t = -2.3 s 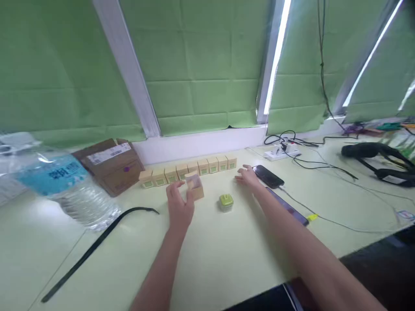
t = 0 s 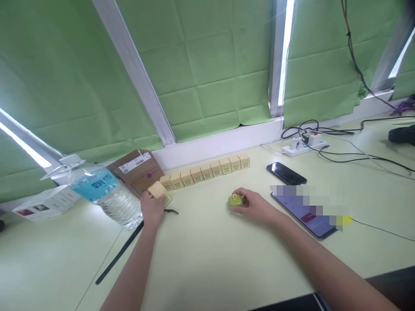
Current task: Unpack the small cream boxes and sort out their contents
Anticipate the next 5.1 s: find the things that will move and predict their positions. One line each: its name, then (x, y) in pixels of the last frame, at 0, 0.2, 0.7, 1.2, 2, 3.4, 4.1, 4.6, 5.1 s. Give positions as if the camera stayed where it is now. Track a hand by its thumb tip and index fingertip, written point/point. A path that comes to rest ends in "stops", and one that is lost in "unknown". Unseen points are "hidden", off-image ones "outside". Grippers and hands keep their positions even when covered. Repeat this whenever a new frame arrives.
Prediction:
small cream box with green label: (159, 194) (153, 188) stops
green plastic lid: (235, 200) (234, 200) (229, 201) (229, 199) (229, 205) (224, 206) (216, 204) (217, 203) (226, 206)
clear plastic container base: (236, 206) (235, 206) (231, 206) (233, 207) (237, 208) (234, 206) (236, 198) (235, 195) (237, 191)
small yellow clip: (234, 197) (234, 198) (229, 197) (227, 200) (224, 204) hidden hidden hidden hidden
left hand: (163, 194)/(154, 191) (157, 192)/(147, 188) (170, 193)/(156, 186) (226, 200)/(226, 197) (228, 207)/(228, 203) (218, 200)/(217, 204) (212, 198)/(212, 201) (212, 197)/(212, 200) (219, 199)/(219, 203)
right hand: (234, 210)/(233, 199) (233, 209)/(232, 199) (232, 209)/(228, 195) (233, 205)/(229, 194) (230, 216)/(225, 199) (230, 217)/(225, 201) (238, 205)/(234, 190) (238, 196)/(234, 189) (224, 213)/(226, 212)

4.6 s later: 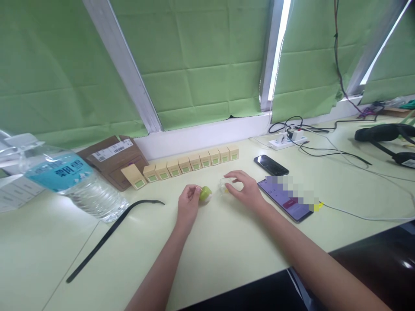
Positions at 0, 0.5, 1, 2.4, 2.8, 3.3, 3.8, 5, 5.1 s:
green plastic lid: (205, 194) (215, 195) (214, 194) (212, 200) (211, 197) (213, 196) (205, 189) (209, 190) (210, 190)
small pale pink ball: (208, 199) (214, 197) (221, 195) (219, 200) (219, 197) (220, 192) (222, 191) hidden hidden
left hand: (201, 187)/(200, 190) (208, 189)/(208, 194) (213, 192)/(212, 188) (215, 199)/(218, 197) (214, 195)/(217, 194) (221, 199)/(218, 190) (210, 195)/(203, 184) (214, 195)/(208, 183) (215, 196)/(209, 183)
right hand: (227, 185)/(223, 179) (213, 203)/(215, 202) (215, 204)/(213, 189) (219, 205)/(214, 199) (218, 200)/(216, 195) (219, 196)/(218, 188) (220, 195)/(218, 189) (231, 188)/(228, 184) (229, 188)/(226, 183)

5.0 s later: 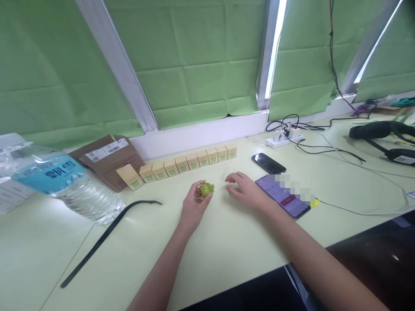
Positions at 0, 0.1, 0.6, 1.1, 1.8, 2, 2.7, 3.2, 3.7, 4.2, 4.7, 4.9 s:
green plastic lid: (206, 189) (207, 190) (214, 194) (216, 191) (216, 193) (216, 194) (217, 191) (216, 195) (215, 197) (197, 190) (192, 194) (190, 197)
small yellow clip: hidden hidden hidden (210, 192) (210, 195) hidden hidden hidden hidden (216, 198) (213, 231) (214, 234)
left hand: (211, 194)/(205, 183) (212, 195)/(207, 183) (218, 202)/(215, 185) (211, 195)/(211, 190) (211, 197)/(213, 194) (211, 198)/(213, 195) (212, 198)/(212, 187) (219, 204)/(220, 187) (217, 203)/(220, 189) (200, 197)/(199, 183) (193, 198)/(194, 190) (192, 200)/(192, 198)
right hand: (229, 187)/(226, 184) (226, 187)/(223, 182) (219, 195)/(217, 197) (220, 192)/(218, 195) (220, 196)/(220, 199) (220, 196)/(220, 199) (221, 193)/(220, 195) (220, 198)/(219, 198) (220, 198)/(220, 198) (223, 199)/(222, 200) (220, 231)/(221, 229) (221, 231)/(223, 230)

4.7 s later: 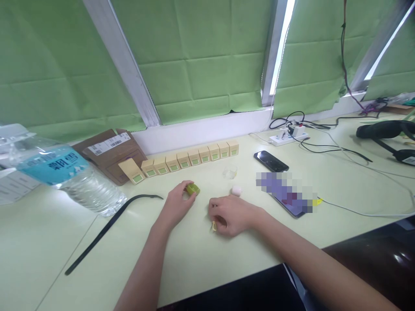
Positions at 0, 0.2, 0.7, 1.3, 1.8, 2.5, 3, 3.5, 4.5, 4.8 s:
green plastic lid: (193, 189) (191, 192) (190, 193) (184, 200) (179, 200) stops
clear plastic container base: (230, 174) (230, 174) (230, 174) (215, 171) (208, 170) stops
small cream box with green label: (148, 168) (148, 168) (148, 168) (148, 168) (148, 170) (148, 167) (191, 163) (213, 184) (212, 188) (212, 187)
left hand: (194, 193)/(195, 185) (193, 195)/(193, 194) (191, 197)/(193, 192) (183, 204)/(188, 192) (152, 174)/(152, 163) (152, 166)/(147, 161) (194, 167)/(183, 154) (214, 187)/(205, 176) (219, 195)/(206, 186) (219, 195)/(204, 186)
right hand: (220, 226)/(221, 225) (221, 227)/(223, 226) (234, 179)/(232, 181) (213, 174)/(215, 164) (208, 187)/(202, 186) (208, 197)/(202, 199) (206, 188)/(211, 161) (210, 196)/(209, 170) (217, 198)/(206, 176) (216, 198)/(207, 176)

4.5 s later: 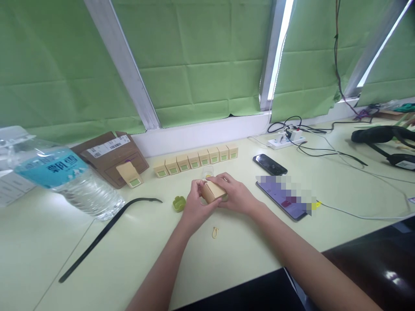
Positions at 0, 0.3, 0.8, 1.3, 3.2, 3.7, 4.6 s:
small cream box with green label: (213, 191) (213, 190) (215, 186) (216, 181) (212, 187) (211, 191) (214, 189)
left hand: (220, 198)/(206, 189) (220, 198)/(205, 189) (218, 194)/(204, 183) (203, 183)/(190, 175) (213, 192)/(211, 181) (216, 196)/(211, 187) (219, 197)/(207, 192)
right hand: (217, 202)/(207, 179) (217, 201)/(207, 179) (214, 197)/(211, 175) (217, 189)/(216, 172) (216, 187)/(214, 182) (214, 189)/(216, 186) (224, 181)/(216, 178)

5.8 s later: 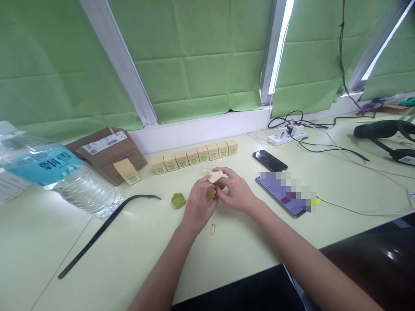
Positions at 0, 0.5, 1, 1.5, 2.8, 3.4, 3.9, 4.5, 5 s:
small cream box with green label: (213, 187) (212, 186) (212, 187) (214, 188) (180, 175) (149, 189) (139, 177) (143, 167) (136, 162)
clear container with green lid: (212, 192) (214, 189) (216, 186) (218, 181) (213, 196) stops
left hand: (215, 195)/(215, 188) (217, 193)/(213, 185) (219, 194)/(211, 180) (219, 196)/(211, 176) (182, 176)/(173, 170) (153, 187)/(142, 171) (143, 168)/(135, 165) (150, 160)/(142, 159) (168, 166)/(162, 156)
right hand: (218, 188)/(213, 189) (217, 182)/(213, 184) (218, 179)/(215, 181) (224, 173)/(220, 173) (214, 187)/(213, 191) (214, 190)/(213, 193) (213, 190)/(213, 195) (212, 189)/(211, 193) (260, 164)/(268, 150)

